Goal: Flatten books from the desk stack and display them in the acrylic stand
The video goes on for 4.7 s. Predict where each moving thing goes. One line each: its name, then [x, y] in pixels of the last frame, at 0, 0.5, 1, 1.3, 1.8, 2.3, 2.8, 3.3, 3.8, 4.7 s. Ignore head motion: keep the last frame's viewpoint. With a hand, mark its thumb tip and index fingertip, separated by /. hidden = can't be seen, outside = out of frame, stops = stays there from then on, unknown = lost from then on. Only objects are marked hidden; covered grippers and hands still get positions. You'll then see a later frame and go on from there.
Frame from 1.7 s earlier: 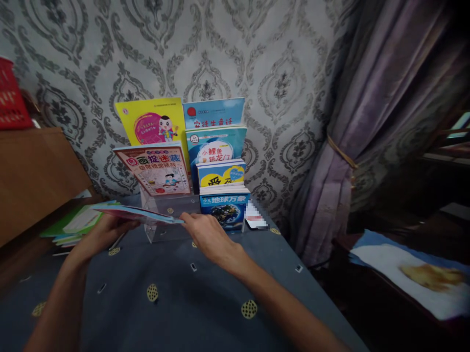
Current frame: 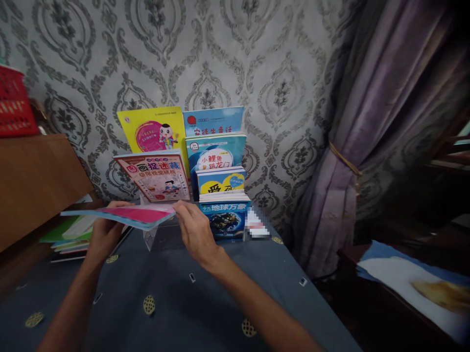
pink picture puzzle book: [126, 215] [131, 222] [132, 218] [133, 193] [153, 174] [157, 170] [159, 171] [161, 173] stops
right hand: [180, 214]/[167, 207] [183, 214]/[169, 205] [185, 211]/[170, 201] [181, 187]/[169, 182] [181, 179]/[180, 182] [181, 169]/[176, 168] [181, 167]/[179, 167] [184, 170]/[184, 169] [185, 172]/[183, 176] [188, 166]/[187, 163]

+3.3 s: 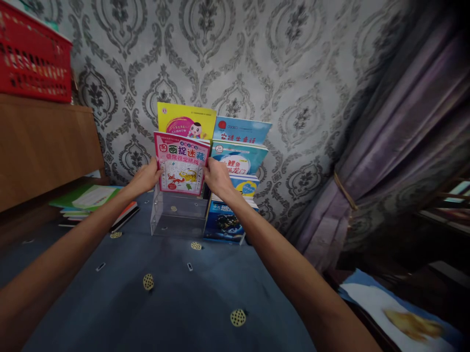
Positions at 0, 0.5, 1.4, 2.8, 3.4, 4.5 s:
right hand: [205, 167]/[204, 166] [206, 169]/[202, 172] [211, 164]/[209, 161] [197, 157]/[194, 145] [196, 157]/[193, 151] [198, 160]/[191, 147]

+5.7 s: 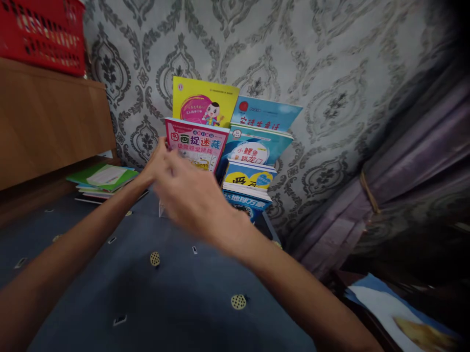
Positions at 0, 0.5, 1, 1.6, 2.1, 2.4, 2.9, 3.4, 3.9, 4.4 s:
green picture puzzle book: [101, 176] [101, 176] [101, 175] [107, 185] [105, 206] [108, 233] [114, 242] [145, 259] [193, 274] [194, 273]
left hand: [177, 148]/[172, 141] [135, 189]/[132, 178] [115, 189]/[111, 185] [105, 203]/[113, 196] [91, 235]/[111, 224] [87, 270]/[112, 255] [92, 226]/[85, 223] [120, 246]/[112, 239] [156, 255]/[160, 254] [166, 243]/[169, 245]

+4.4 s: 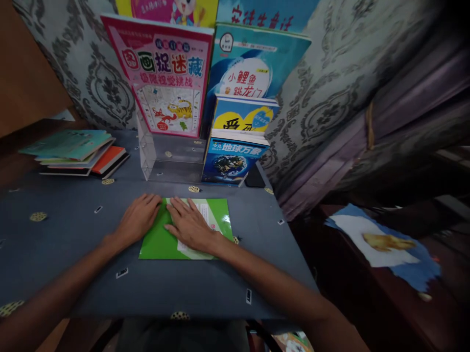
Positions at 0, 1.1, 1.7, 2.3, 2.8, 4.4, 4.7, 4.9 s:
green picture puzzle book: [188, 229] [223, 233] [219, 232] [220, 232] [222, 235] [224, 234] [216, 235] [213, 235]
left hand: [158, 206]/[162, 207] [189, 210]/[191, 209] [178, 202]/[185, 197] [187, 214]/[187, 201] [204, 224]/[209, 216] [255, 271]/[263, 265] [249, 270]/[258, 266] [249, 273]/[260, 264]
right hand: [163, 226]/[164, 207] [233, 221]/[234, 204] [180, 237]/[175, 219] [199, 258]/[194, 230] [245, 215]/[233, 204] [243, 223]/[232, 214] [194, 235]/[183, 226] [205, 219]/[196, 206]

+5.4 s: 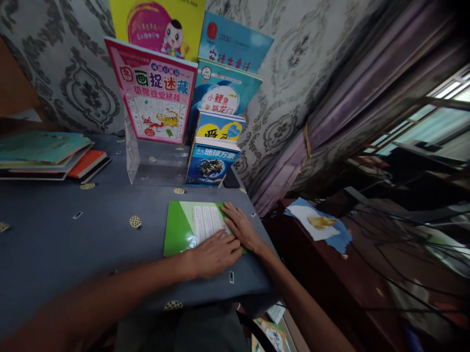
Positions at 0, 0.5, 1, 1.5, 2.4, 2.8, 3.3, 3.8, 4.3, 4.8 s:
green picture puzzle book: [202, 229] [203, 228] [205, 225] [207, 215] [214, 209] [207, 232] [206, 234] [204, 235] [204, 233] [205, 231]
left hand: [233, 257]/[241, 252] [229, 254]/[230, 236] [228, 247]/[235, 236] [215, 225]/[226, 223] [194, 175]/[192, 183] [188, 206]/[179, 209] [186, 210]/[189, 204] stops
right hand: [225, 219]/[217, 207] [226, 221]/[219, 209] [240, 215]/[228, 218] [243, 223]/[237, 210] [236, 207]/[229, 204] [221, 217]/[219, 206] [192, 212]/[182, 198] [217, 204]/[210, 195] [222, 231]/[217, 212] [231, 276]/[223, 235]

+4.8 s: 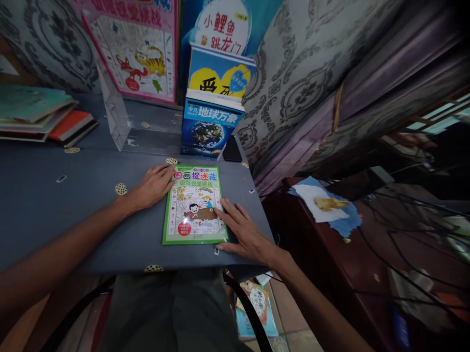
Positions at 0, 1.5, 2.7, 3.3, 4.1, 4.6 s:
right hand: [217, 248]/[213, 208] [201, 181]/[205, 168] [212, 175]/[221, 161] [211, 179]/[214, 178] [202, 180]/[196, 174] [177, 185]/[176, 171]

